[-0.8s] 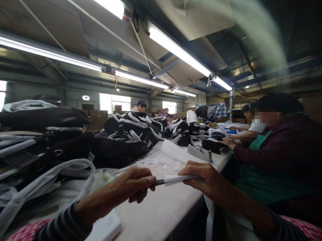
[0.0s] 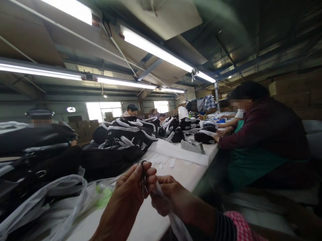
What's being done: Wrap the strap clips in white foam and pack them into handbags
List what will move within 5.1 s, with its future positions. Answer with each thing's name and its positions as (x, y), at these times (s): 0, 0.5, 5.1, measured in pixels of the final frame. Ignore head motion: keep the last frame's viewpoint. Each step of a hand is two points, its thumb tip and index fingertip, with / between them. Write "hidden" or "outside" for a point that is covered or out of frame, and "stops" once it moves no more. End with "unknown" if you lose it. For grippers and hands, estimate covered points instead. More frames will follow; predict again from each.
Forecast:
black clip strap in white sleeve: (169, 211) (156, 208) (135, 224)
left hand: (146, 166)/(150, 167) (155, 181)/(161, 175) (135, 193)/(134, 199)
right hand: (152, 184)/(152, 190) (149, 194)/(145, 203) outside

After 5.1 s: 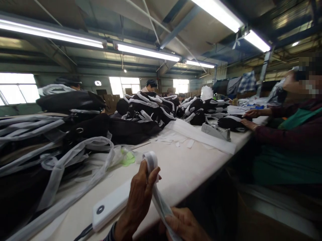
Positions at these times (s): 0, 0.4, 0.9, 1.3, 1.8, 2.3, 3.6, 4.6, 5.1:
black clip strap in white sleeve: (156, 191) (156, 175) (158, 161) (167, 156) (165, 166) (170, 173) (167, 169) (168, 171) (168, 172)
left hand: (157, 166)/(155, 169) (154, 150)/(154, 152) (156, 136)/(156, 135) (176, 163)/(169, 164) (170, 175)/(169, 172) (173, 186)/(175, 182) unknown
right hand: (166, 217)/(162, 237) (166, 199)/(164, 204) (171, 196)/(166, 212) (166, 203)/(165, 206) (173, 194)/(168, 198) (183, 189)/(178, 176) (176, 182)/(171, 170) (168, 162)/(168, 166) (168, 164)/(167, 165)

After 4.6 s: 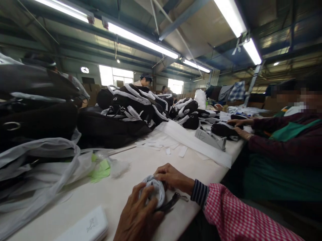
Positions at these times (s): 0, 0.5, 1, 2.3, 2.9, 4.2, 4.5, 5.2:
black clip strap in white sleeve: (154, 191) (155, 193) (154, 192) (155, 192) (153, 193) hidden (149, 197) outside
left hand: (156, 210)/(159, 202) (156, 212)/(158, 204) (158, 212)/(158, 208) (151, 211)/(160, 195) (161, 214)/(160, 193) unknown
right hand: (156, 178)/(155, 184) (155, 182)/(153, 182) (148, 177)/(154, 182) (163, 189)/(156, 184) (166, 216)/(158, 198) (131, 209)/(125, 188) (161, 201)/(155, 183) (106, 201)/(106, 208)

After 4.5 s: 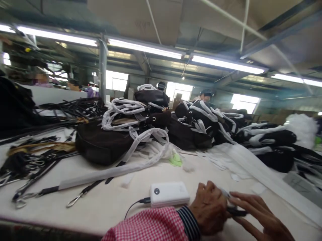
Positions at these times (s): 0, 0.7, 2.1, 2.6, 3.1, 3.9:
black clip strap in white sleeve: (226, 201) (159, 148) (155, 148) (163, 152) (160, 154) (222, 177)
small white foam strip: hidden hidden (169, 152) (175, 148) (180, 176) (233, 204)
left hand: (233, 217)/(225, 205) (159, 148)/(157, 150) (156, 148)/(156, 153) (160, 151)/(161, 156) unknown
right hand: (242, 213)/(237, 193) (192, 181)/(191, 185) (166, 164)/(162, 165) (175, 148)/(176, 151) (164, 157)/(167, 152) (226, 203)/(223, 194)

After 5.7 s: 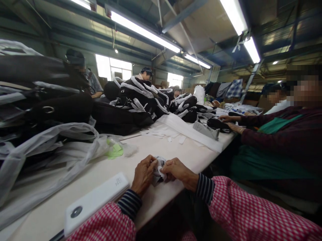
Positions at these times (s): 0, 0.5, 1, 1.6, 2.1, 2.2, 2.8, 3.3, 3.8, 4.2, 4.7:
black clip strap in white sleeve: (159, 170) (158, 171) (160, 172) (161, 169) (162, 170) (162, 171) (161, 168) (158, 167) (157, 164) (158, 165) (160, 164)
left hand: (156, 161)/(156, 166) (159, 159)/(156, 166) (159, 162)/(159, 166) (158, 163)/(158, 165) (158, 160)/(158, 163) (158, 161)/(159, 163) (160, 172)/(157, 168) (162, 179)/(161, 174) (161, 177)/(166, 180) (162, 186)/(167, 186) (165, 177)/(163, 178)
right hand: (161, 171)/(165, 176) (159, 167)/(164, 174) (161, 168)/(161, 164) (163, 169)/(164, 174) (163, 163)/(164, 163) (162, 166)/(162, 165) (164, 164)/(166, 166) (163, 165)/(164, 167) (162, 163)/(165, 169) (168, 162)/(169, 167) (168, 170)/(166, 176)

